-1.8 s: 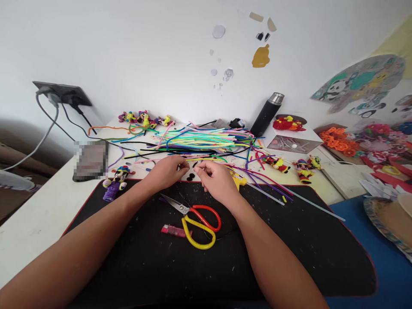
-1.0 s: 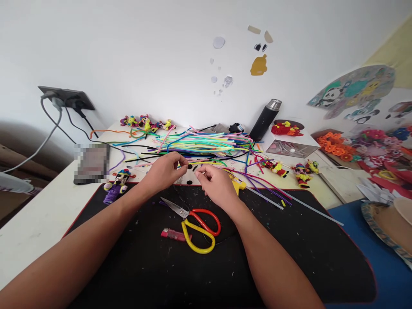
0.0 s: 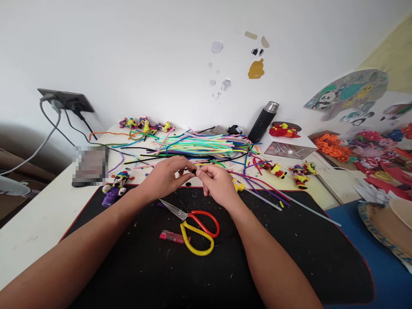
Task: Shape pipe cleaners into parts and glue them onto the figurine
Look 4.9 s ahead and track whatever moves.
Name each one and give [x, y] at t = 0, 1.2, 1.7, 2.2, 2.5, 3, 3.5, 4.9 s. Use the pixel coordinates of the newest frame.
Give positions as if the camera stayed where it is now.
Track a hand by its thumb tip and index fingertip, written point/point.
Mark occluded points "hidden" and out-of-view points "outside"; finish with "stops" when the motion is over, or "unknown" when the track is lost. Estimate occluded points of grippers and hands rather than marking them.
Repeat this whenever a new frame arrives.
small black pipe cleaner disc: [195, 172] [196, 172] [195, 173] [195, 173] [195, 172] [195, 173] [196, 172] [188, 179]
left hand: [194, 174]/[196, 172] [194, 173]/[196, 173] [195, 173]/[195, 173] [195, 173]/[196, 174] [195, 174]/[195, 175] [195, 174]/[195, 175] [195, 173]/[196, 174] [185, 174]/[188, 178]

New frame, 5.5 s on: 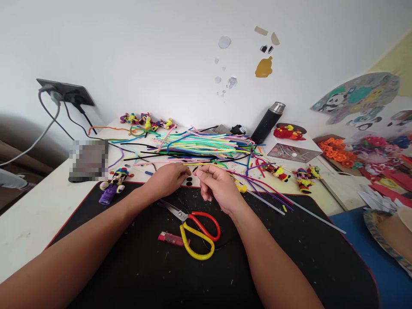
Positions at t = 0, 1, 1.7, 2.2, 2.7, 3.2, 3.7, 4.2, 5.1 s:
yellow hot glue gun: [241, 186] [241, 186] [241, 186] [241, 186] [237, 189] [235, 190] [237, 178] [231, 161] [218, 136]
small black pipe cleaner disc: [189, 179] [189, 179] [189, 179] [190, 178] hidden hidden hidden hidden [190, 154]
left hand: [187, 174]/[190, 177] [178, 158]/[180, 160] [177, 185]/[181, 189] [187, 177]/[190, 178] [189, 177]/[190, 181] [190, 177]/[189, 181] [211, 190]/[216, 189] [222, 203]/[230, 194] [193, 152]/[194, 150]
right hand: [196, 171]/[196, 175] [198, 170]/[198, 175] [196, 169]/[196, 173] [240, 199]/[239, 205] [228, 194]/[237, 203] [234, 197]/[239, 205] [234, 190]/[237, 198] [224, 177]/[220, 185] [216, 151]/[209, 163]

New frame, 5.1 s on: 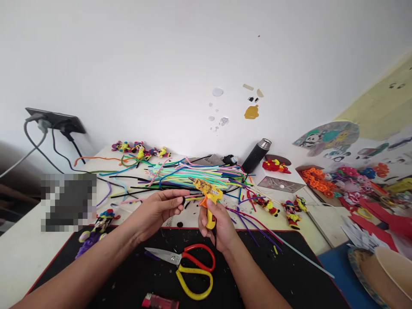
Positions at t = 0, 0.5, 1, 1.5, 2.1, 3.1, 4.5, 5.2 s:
yellow hot glue gun: [211, 194] [224, 195] [234, 190] [243, 179] [238, 186] [248, 185] [217, 189] [217, 198]
scissors with red and yellow handles: [183, 265] [183, 265] [184, 268] [184, 269] [183, 274] hidden [166, 283] [166, 283]
small black pipe cleaner disc: [183, 200] hidden hidden hidden hidden hidden [193, 187] [202, 198]
left hand: [187, 201]/[187, 193] [187, 257]/[199, 261] [174, 273]/[187, 278] [166, 276]/[179, 281] [168, 285]/[178, 288] unknown
right hand: [209, 197]/[201, 208] [223, 201]/[210, 205] [228, 192]/[218, 198] [237, 182]/[231, 188] [233, 188]/[227, 195] [243, 185]/[236, 192] [214, 190]/[203, 197] [204, 200]/[202, 208]

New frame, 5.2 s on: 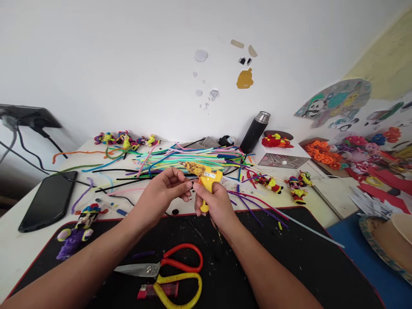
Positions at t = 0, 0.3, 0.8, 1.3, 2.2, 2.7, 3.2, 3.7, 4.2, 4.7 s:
small black pipe cleaner disc: [191, 179] [193, 184] [195, 184] [193, 183] [196, 188] [193, 185] [179, 172] [171, 166] stops
left hand: [197, 183]/[185, 182] [196, 184]/[189, 182] [199, 187]/[192, 190] [197, 188]/[192, 186] [202, 195]/[195, 194] [197, 188]/[192, 193] [181, 174]/[176, 179] [174, 168]/[169, 173] stops
right hand: [195, 182]/[195, 192] [197, 181]/[197, 186] [199, 181]/[199, 190] [195, 185]/[195, 189] [198, 182]/[201, 196] [197, 182]/[197, 190] [217, 177]/[196, 186] [204, 181]/[195, 195] [201, 183]/[197, 199] [200, 183]/[199, 202]

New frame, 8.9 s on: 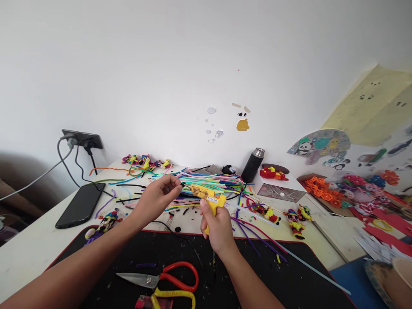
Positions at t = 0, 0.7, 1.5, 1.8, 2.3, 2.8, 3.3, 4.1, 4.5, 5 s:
yellow hot glue gun: [210, 197] [210, 197] [211, 197] [213, 196] [206, 213] [218, 236] [213, 221] [210, 213] [217, 226] [215, 234]
small black pipe cleaner disc: [182, 185] [183, 183] [183, 184] [179, 176] [169, 203] [173, 231] [186, 210] [185, 220] [179, 213] [179, 218]
left hand: [183, 186]/[179, 190] [185, 184]/[179, 188] [186, 185]/[180, 189] [179, 178]/[174, 184] [171, 202]/[166, 207] [175, 230]/[169, 236] [188, 211]/[182, 216] [187, 220]/[182, 224] [180, 214]/[175, 219] [180, 220]/[175, 222]
right hand: [202, 198]/[201, 219] [202, 198]/[201, 219] [204, 198]/[199, 214] [205, 196]/[198, 209] [208, 207]/[197, 222] [218, 222]/[209, 243] [215, 211]/[208, 229] [212, 203]/[201, 217] [220, 213]/[206, 232] [215, 222]/[210, 245]

